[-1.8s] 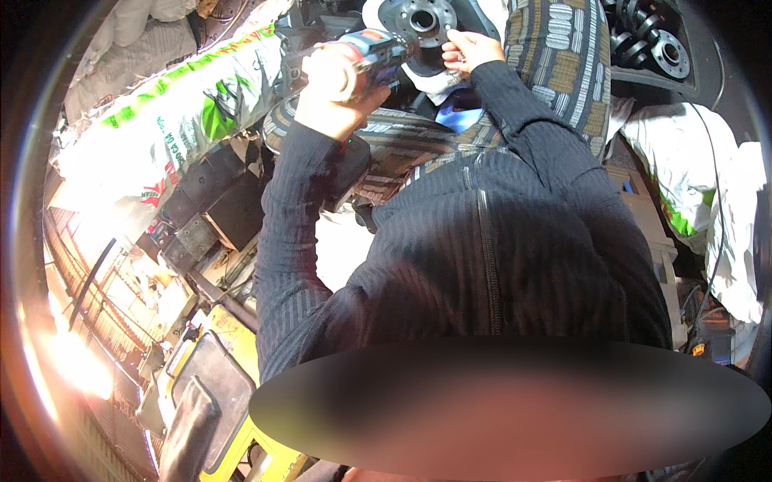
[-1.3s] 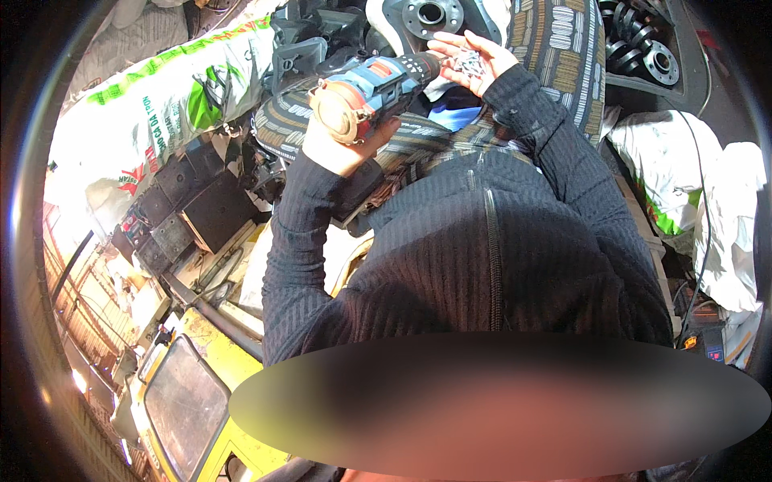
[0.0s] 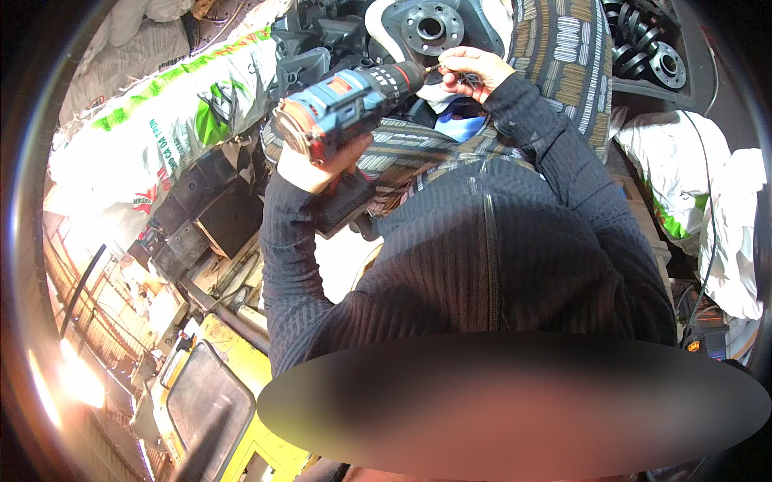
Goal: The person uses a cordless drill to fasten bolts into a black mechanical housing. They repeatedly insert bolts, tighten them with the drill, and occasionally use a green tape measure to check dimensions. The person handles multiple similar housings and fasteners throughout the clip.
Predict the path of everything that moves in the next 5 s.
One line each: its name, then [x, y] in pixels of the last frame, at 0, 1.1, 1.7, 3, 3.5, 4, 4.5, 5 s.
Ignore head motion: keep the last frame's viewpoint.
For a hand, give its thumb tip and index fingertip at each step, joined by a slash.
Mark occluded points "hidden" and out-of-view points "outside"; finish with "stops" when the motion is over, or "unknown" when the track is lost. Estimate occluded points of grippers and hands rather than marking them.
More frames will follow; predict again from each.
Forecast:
blue and red cordless drill: [341, 108] [382, 29] [388, 30] [402, 176] stops
black housing with attached flange: [439, 30] [448, 30] [452, 29] outside outside outside stops
black square plastic housing: hidden hidden hidden [291, 53] [301, 17] [294, 28] [449, 28] [446, 33]
handful of small silver bolts: [468, 80] hidden [468, 62] hidden hidden outside hidden hidden
left hand: [366, 141]/[361, 121] [381, 51]/[373, 33] [392, 46]/[390, 11] [296, 60]/[290, 51] [313, 36]/[313, 36] [253, 35]/[251, 27] [396, 27]/[392, 31] [393, 54]/[387, 46]
right hand: [449, 61]/[440, 59] [455, 48]/[457, 60] [450, 51]/[457, 64] outside outside outside [667, 68]/[671, 70] [639, 35]/[654, 49]

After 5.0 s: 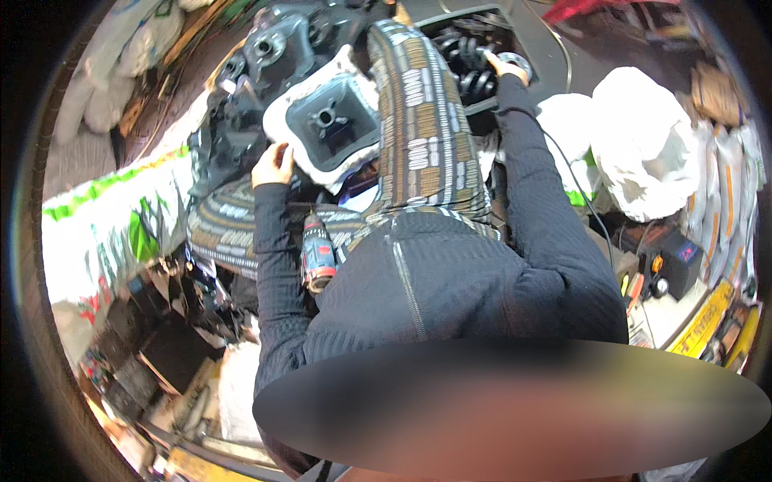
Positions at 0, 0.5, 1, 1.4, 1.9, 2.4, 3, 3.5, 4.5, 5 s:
blue and red cordless drill: [316, 255] [316, 255] [316, 255] [316, 255] [301, 259] [279, 204] [269, 200] [277, 213] [279, 210] [253, 183]
round black flange with holes: [514, 66] [383, 50] [329, 111] [331, 112] [328, 114] stops
handful of small silver bolts: hidden hidden hidden hidden hidden [357, 127] [353, 131] [356, 151] [356, 151] [375, 144]
left hand: [290, 149]/[284, 144] [296, 144]/[290, 139] [298, 148]/[293, 143] [300, 267]/[289, 243] [314, 276]/[294, 255] [309, 226]/[289, 201] [302, 219]/[285, 201] [304, 229]/[288, 205] [298, 219]/[291, 191] [280, 199]/[266, 186]
right hand: [485, 60]/[503, 65] [407, 67]/[407, 58] [340, 118]/[342, 111] [343, 118]/[344, 112] [340, 119]/[338, 114] [357, 104]/[326, 107] [342, 114]/[319, 118] [337, 138]/[334, 135] [334, 136]/[331, 135] [357, 120]/[351, 125]

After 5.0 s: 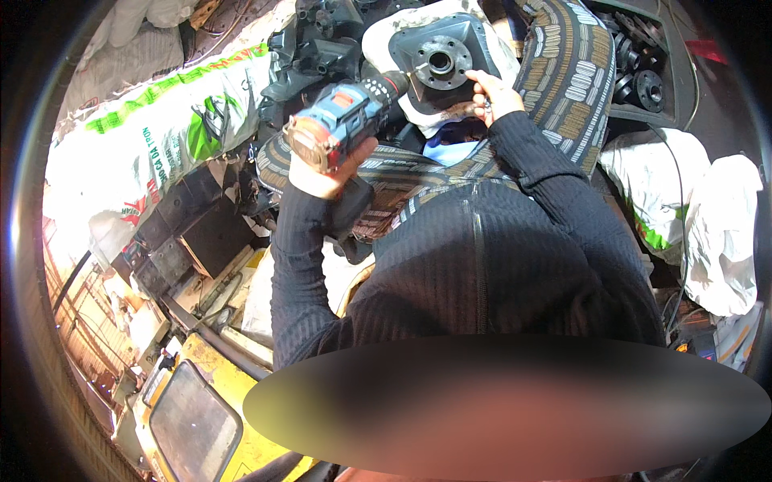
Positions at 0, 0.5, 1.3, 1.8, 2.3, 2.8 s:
blue and red cordless drill: [341, 119] [363, 79] [356, 58] [360, 62] [376, 58] [360, 91]
left hand: [370, 146]/[356, 126] [382, 109]/[367, 76] [369, 87]/[361, 61] [357, 88]/[357, 70] [382, 85]/[370, 63] [388, 122]/[369, 85]
right hand: [474, 73]/[465, 75] [456, 67]/[463, 70] [446, 53]/[452, 56] [452, 66]/[463, 70] [452, 66]/[464, 68] [454, 60]/[460, 57]

